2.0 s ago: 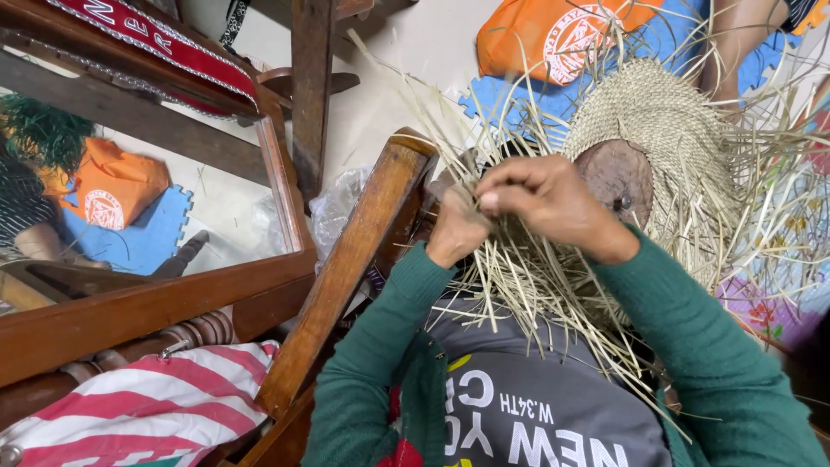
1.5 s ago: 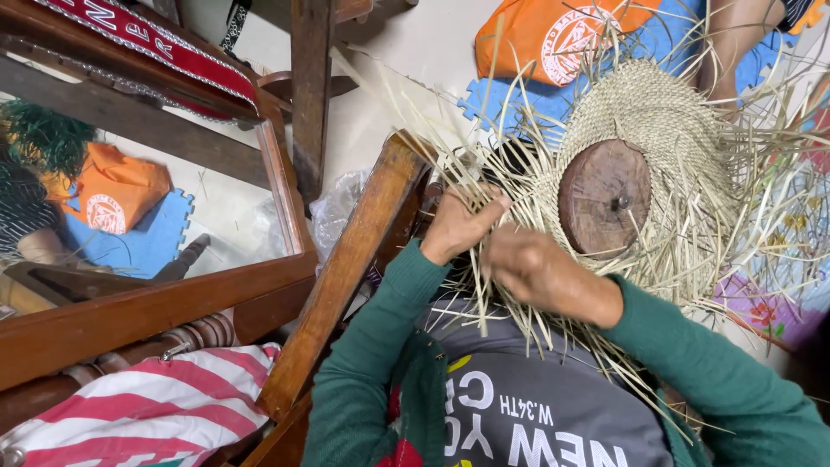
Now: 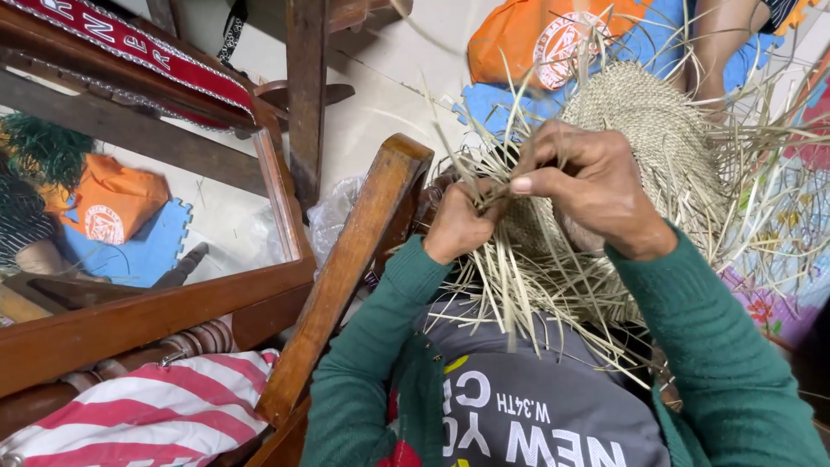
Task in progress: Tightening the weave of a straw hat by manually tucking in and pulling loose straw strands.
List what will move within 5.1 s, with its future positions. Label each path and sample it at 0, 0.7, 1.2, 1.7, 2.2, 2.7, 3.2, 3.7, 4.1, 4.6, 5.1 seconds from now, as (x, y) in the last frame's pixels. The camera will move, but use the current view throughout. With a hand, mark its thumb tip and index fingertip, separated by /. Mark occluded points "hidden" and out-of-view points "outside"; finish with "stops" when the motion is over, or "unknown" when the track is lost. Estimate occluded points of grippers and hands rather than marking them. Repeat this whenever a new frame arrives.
left hand: (503, 203)/(503, 206) (499, 209)/(500, 208) (505, 198)/(496, 199) (506, 207)/(501, 187) (516, 190)/(502, 189) (516, 199)/(512, 196) (510, 202)/(487, 195) (481, 187)/(483, 186) (518, 198)/(499, 196) (507, 199)/(502, 192) (512, 198)/(491, 187)
right hand: (513, 189)/(521, 185) (495, 207)/(499, 189) (518, 206)/(509, 212) (507, 183)/(506, 180) (519, 205)/(511, 204) (513, 177)/(512, 179) (504, 173)/(507, 174) (519, 164)/(518, 166) (525, 229)/(519, 230) (535, 186)/(532, 188) (506, 178)/(507, 177)

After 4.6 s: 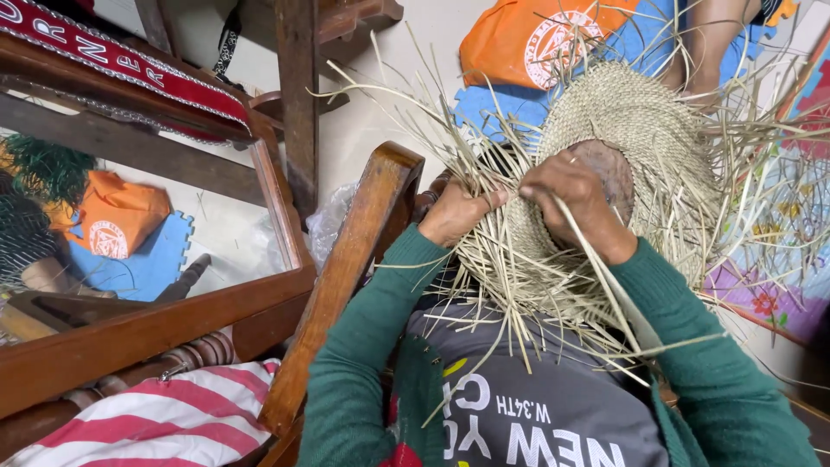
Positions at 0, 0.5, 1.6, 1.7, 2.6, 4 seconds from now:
left hand: (497, 198)/(492, 191) (503, 197)/(482, 187) (505, 198)/(483, 196) (510, 200)/(486, 203) (508, 185)/(515, 187) (482, 193)/(483, 196)
right hand: (524, 185)/(521, 186) (493, 179)/(495, 178) (511, 186)/(512, 192) (507, 194)/(508, 195) (483, 183)/(478, 184) (500, 241)/(488, 247)

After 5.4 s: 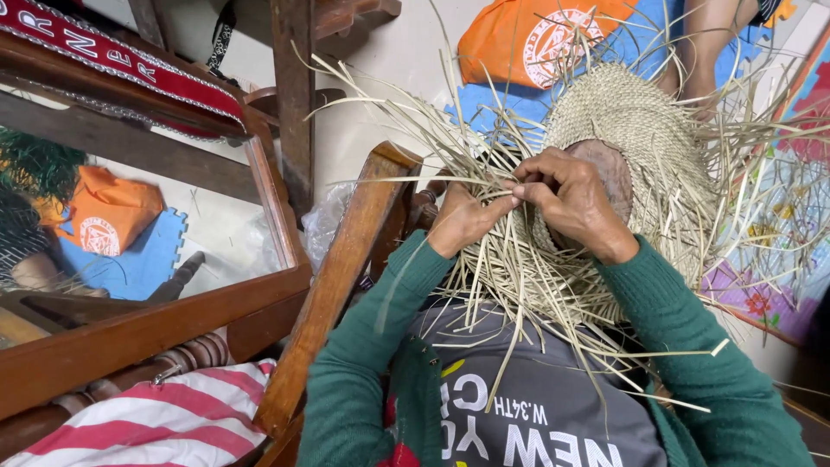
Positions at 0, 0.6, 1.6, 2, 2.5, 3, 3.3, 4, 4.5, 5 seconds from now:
left hand: (515, 195)/(499, 189) (502, 195)/(487, 185) (497, 195)/(474, 211) (488, 196)/(483, 189) (509, 187)/(494, 190) (506, 195)/(482, 184) (516, 190)/(495, 186) (501, 206)/(500, 207) (504, 191)/(503, 184) (512, 203)/(512, 196)
right hand: (519, 188)/(517, 179) (432, 257)/(430, 265) (512, 197)/(505, 190) (510, 180)/(511, 182) (516, 218)/(510, 207) (506, 185)/(496, 163) (523, 182)/(520, 178) (524, 189)/(527, 184) (515, 187)/(507, 180) (505, 185)/(509, 181)

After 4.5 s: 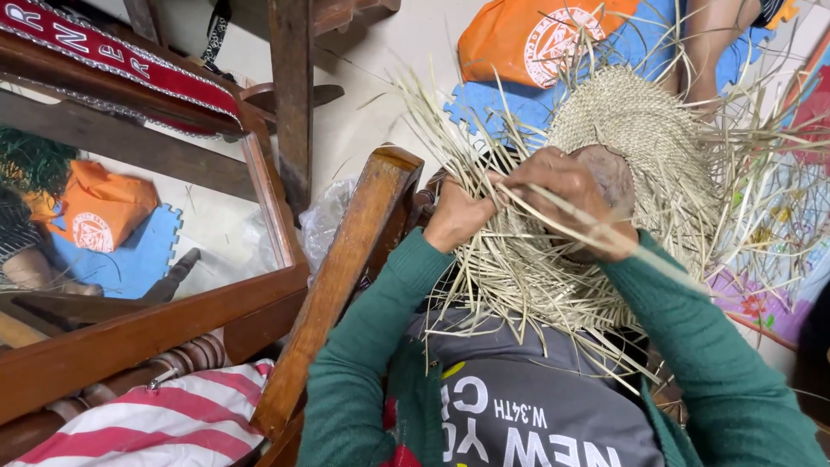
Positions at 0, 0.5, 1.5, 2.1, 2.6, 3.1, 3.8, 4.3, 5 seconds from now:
left hand: (504, 193)/(503, 187) (512, 206)/(512, 199) (511, 200)/(505, 206) (492, 169)/(469, 176) (472, 210)/(461, 225) (472, 238)/(461, 237) (467, 221)/(464, 227) (468, 229)/(463, 226) (449, 222)/(457, 236)
right hand: (516, 191)/(508, 183) (506, 189)/(511, 185) (513, 220)/(511, 220) (532, 283)/(501, 302) (513, 229)/(502, 224) (503, 207)/(482, 193) (473, 188)/(454, 172) (484, 200)/(475, 206) (499, 204)/(486, 191)

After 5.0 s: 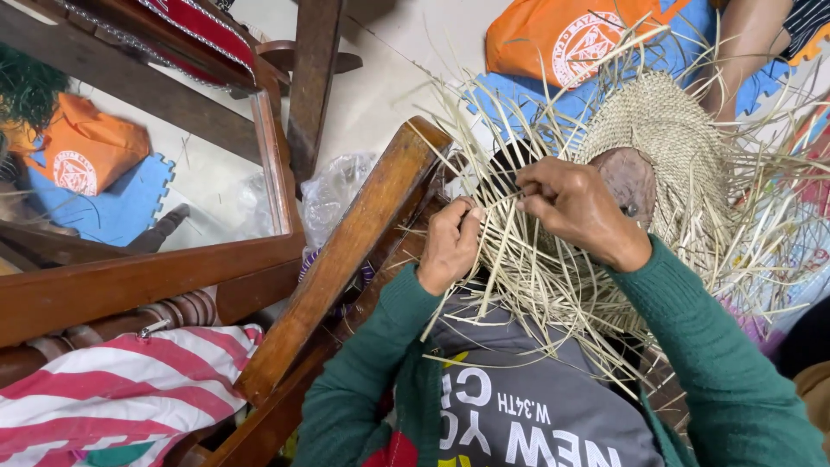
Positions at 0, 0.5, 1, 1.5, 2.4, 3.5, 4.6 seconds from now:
right hand: (529, 198)/(518, 183) (535, 200)/(530, 194) (531, 219)/(511, 180) (539, 221)/(509, 167) (479, 216)/(471, 200) (490, 215)/(488, 204) (487, 193)/(491, 192)

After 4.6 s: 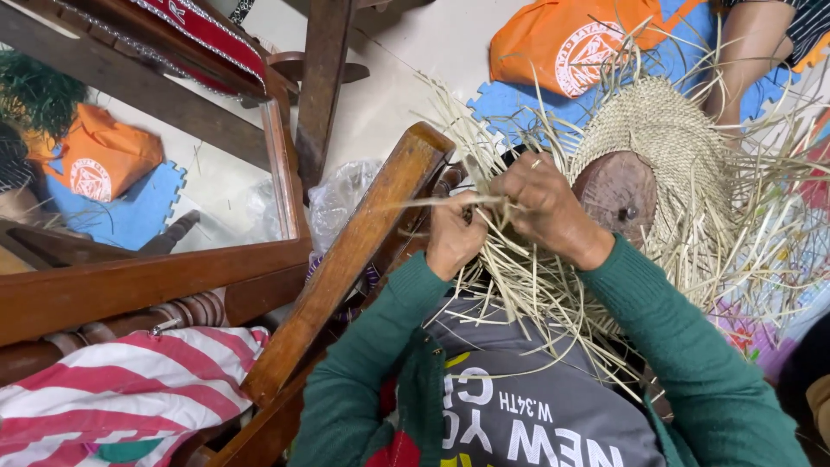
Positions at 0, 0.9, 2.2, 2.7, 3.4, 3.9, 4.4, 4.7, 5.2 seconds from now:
partly woven straw hat with loose strands: (617, 214) (621, 235) (629, 251) (625, 250) (622, 252) (616, 239) (601, 226) (608, 224) (627, 229)
left hand: (483, 211)/(488, 213) (485, 214)/(493, 216) (504, 225)/(507, 233) (498, 229)/(501, 216) (503, 222)/(505, 214) (498, 211)/(503, 213) (497, 212)/(500, 216) (504, 208)/(503, 206) (516, 210)/(515, 209)
right hand: (488, 196)/(492, 195) (486, 207)/(492, 211) (510, 220)/(510, 221) (504, 226)/(511, 228) (510, 213)/(508, 211) (521, 229)/(503, 219) (508, 190)/(504, 184) (515, 203)/(516, 201) (516, 197)/(521, 199)

